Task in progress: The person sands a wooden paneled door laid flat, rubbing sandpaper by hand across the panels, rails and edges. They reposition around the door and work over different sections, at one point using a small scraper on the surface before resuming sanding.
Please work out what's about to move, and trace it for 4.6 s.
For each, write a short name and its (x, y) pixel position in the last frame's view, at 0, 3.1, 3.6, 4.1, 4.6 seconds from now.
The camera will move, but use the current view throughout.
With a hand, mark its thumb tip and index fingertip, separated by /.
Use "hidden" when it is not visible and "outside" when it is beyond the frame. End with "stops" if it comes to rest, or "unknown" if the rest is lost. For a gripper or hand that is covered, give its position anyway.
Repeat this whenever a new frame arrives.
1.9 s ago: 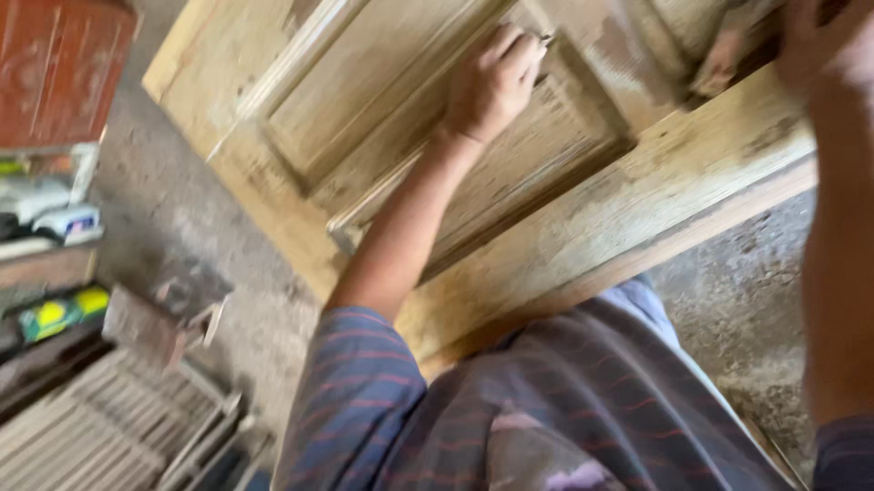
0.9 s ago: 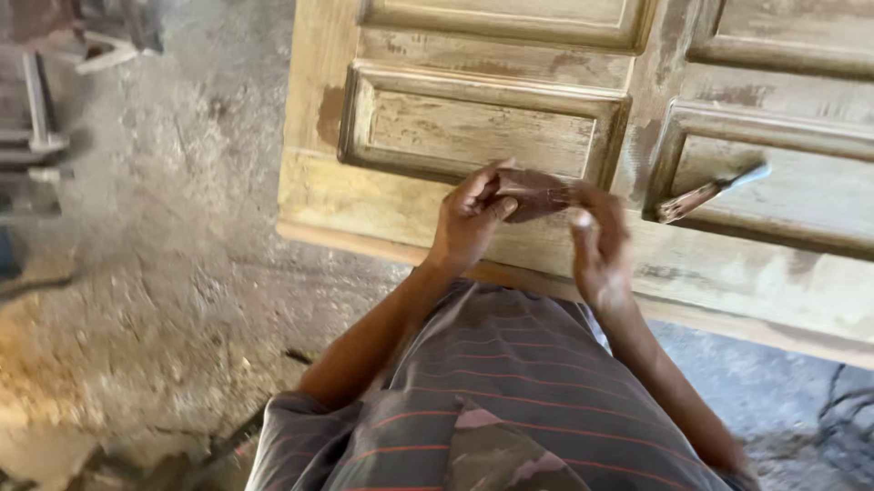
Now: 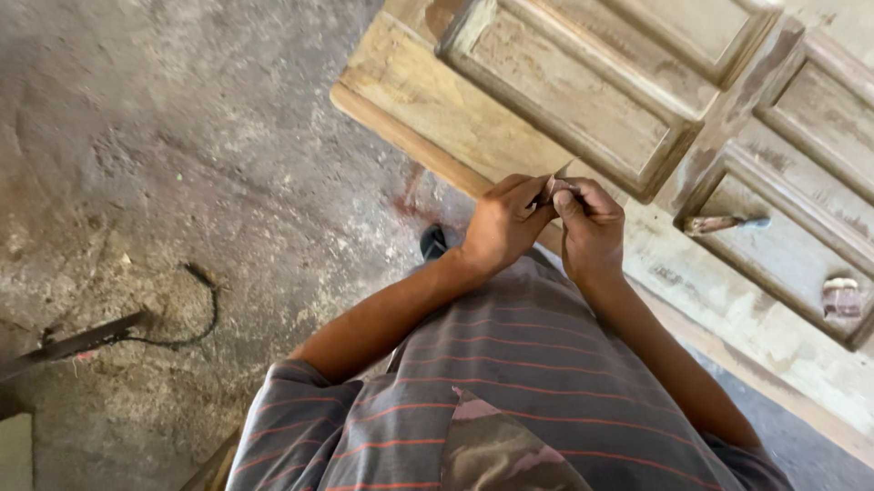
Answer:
folded reddish-brown sandpaper: (552, 187) outside (542, 7) (543, 17) (563, 21)
right hand: (557, 196)/(552, 189) (549, 27)/(549, 14) (526, 0)/outside (530, 19)/(532, 4) (571, 47)/(576, 16)

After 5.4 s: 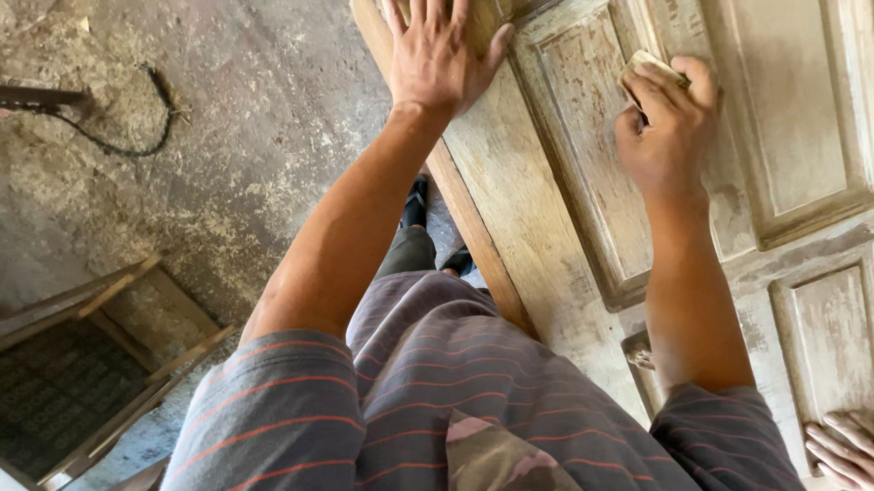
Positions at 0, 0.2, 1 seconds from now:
folded reddish-brown sandpaper: (651, 75) (657, 77) (644, 24)
right hand: (643, 117)/(640, 87) (614, 103)/(631, 71) (641, 65)/(634, 51)

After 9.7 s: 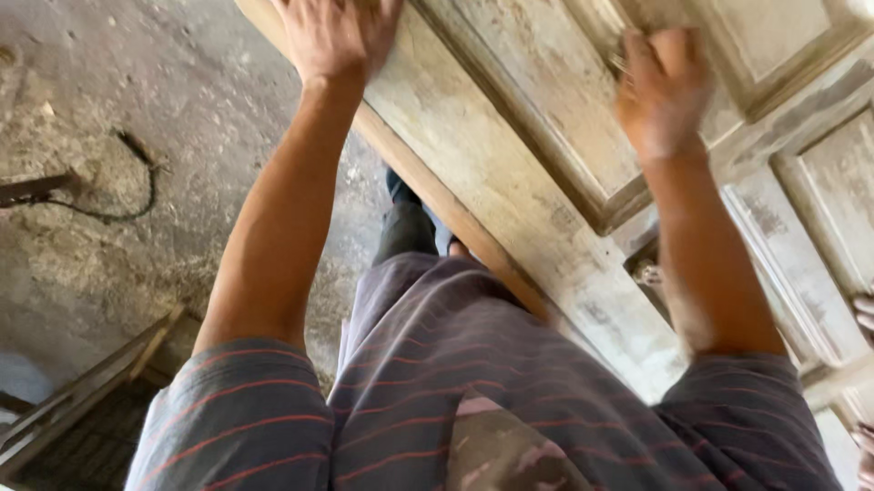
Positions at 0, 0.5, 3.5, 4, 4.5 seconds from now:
folded reddish-brown sandpaper: (619, 60) (634, 56) outside outside outside
right hand: (645, 74)/(635, 44) (634, 47)/(619, 9) outside outside outside

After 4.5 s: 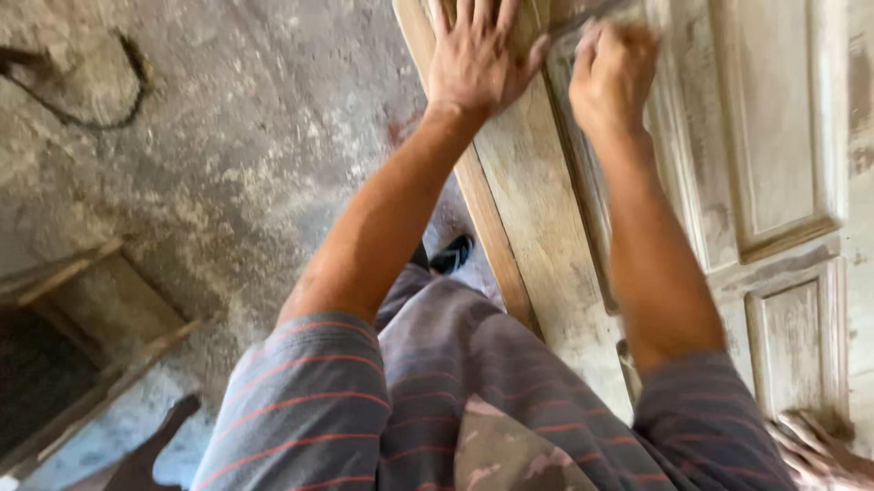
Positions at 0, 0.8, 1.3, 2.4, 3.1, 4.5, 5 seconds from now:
folded reddish-brown sandpaper: (606, 82) (543, 163) (627, 74) (667, 66) hidden hidden (565, 268)
left hand: (543, 41)/outside (522, 154)/(541, 148) (527, 43)/outside (530, 57)/outside (533, 52)/(547, 0) (525, 179)/(563, 134) (550, 295)/(568, 275)
right hand: (600, 38)/(603, 39) (519, 172)/(551, 127) (610, 93)/(630, 86) (626, 112)/(634, 103) (632, 117)/(630, 96) (536, 166)/(544, 176) (603, 292)/(572, 269)

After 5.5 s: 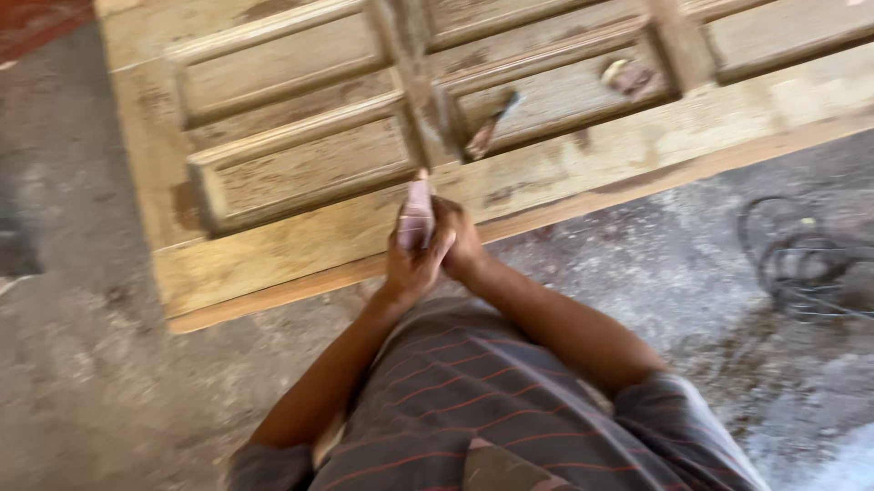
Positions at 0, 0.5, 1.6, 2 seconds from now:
folded reddish-brown sandpaper: (415, 218) (267, 190) (332, 146) (334, 165)
left hand: (446, 228)/(425, 186) (306, 203)/(310, 180) (379, 173)/(390, 153) (372, 180)/(380, 159)
right hand: (421, 223)/(416, 210) (524, 137)/(539, 125) (494, 148)/(521, 118) (486, 142)/(518, 110)

